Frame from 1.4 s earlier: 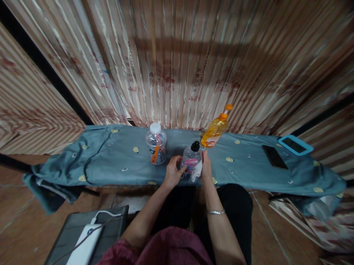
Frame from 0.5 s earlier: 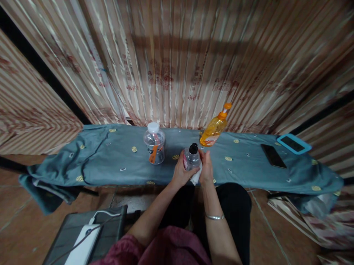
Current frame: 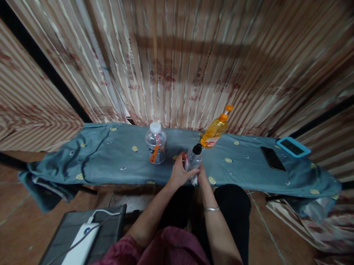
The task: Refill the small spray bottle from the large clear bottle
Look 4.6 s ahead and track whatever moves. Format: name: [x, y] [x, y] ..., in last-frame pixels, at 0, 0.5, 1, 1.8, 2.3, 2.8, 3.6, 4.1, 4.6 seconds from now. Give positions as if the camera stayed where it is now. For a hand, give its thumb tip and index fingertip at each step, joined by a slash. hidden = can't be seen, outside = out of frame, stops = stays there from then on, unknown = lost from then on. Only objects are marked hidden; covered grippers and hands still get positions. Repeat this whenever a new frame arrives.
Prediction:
small clear bottle with black top and pink label: [193, 159] [193, 159] [192, 160] [192, 160] [189, 155] [192, 150] [207, 157] [212, 150] [216, 144]
white wipe: [198, 172] [199, 169] [197, 172] [195, 177] [191, 180] [200, 180] [208, 184] [217, 162] [218, 159]

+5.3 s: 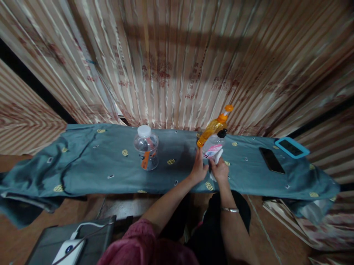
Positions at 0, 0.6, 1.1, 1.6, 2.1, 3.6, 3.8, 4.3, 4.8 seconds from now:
white wipe: [216, 158] [191, 170] [155, 132] [162, 142] hidden [152, 157] [159, 156] [167, 169] [171, 172]
large clear bottle with white cap and orange label: [147, 149] [147, 149] [154, 151] [155, 154] [165, 154] [165, 155] [165, 157] [153, 156] [150, 156]
left hand: [207, 167]/[202, 149] [148, 175]/[138, 160] [164, 158]/[149, 139] [164, 158]/[151, 142] [169, 167]/[157, 145] [166, 159]/[164, 151] [168, 161]/[164, 150] [162, 162]/[143, 147] [151, 156]/[137, 143]
right hand: [212, 159]/[216, 159] [193, 169]/[192, 164] [161, 135]/[157, 134] [158, 150]/[166, 136] unknown

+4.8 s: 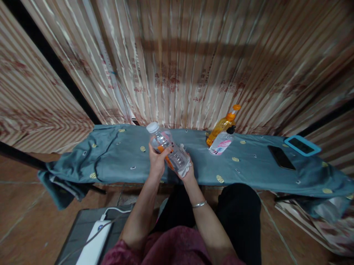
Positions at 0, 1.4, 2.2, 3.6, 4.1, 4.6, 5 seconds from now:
white wipe: [185, 163] [180, 163] [171, 168] [188, 151] [186, 158] [165, 149] [192, 164]
large clear bottle with white cap and orange label: [167, 149] [147, 138] stops
left hand: [170, 146]/[157, 137] [156, 142]/[137, 130] [157, 151]/[142, 142] stops
right hand: [185, 150]/[176, 148] [191, 172]/[183, 164] [181, 178]/[172, 169] [188, 158]/[186, 152] [194, 167]/[187, 160] [164, 158]/[161, 151] [200, 172]/[194, 164]

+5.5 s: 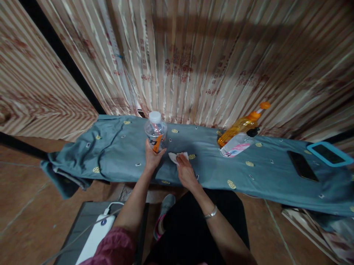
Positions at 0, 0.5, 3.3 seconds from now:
white wipe: [178, 157] [181, 159] [184, 165]
left hand: [166, 149]/[150, 137] [166, 149]/[151, 137] [189, 203]/[185, 185]
right hand: [179, 165]/[174, 158] [190, 160]/[191, 151] unknown

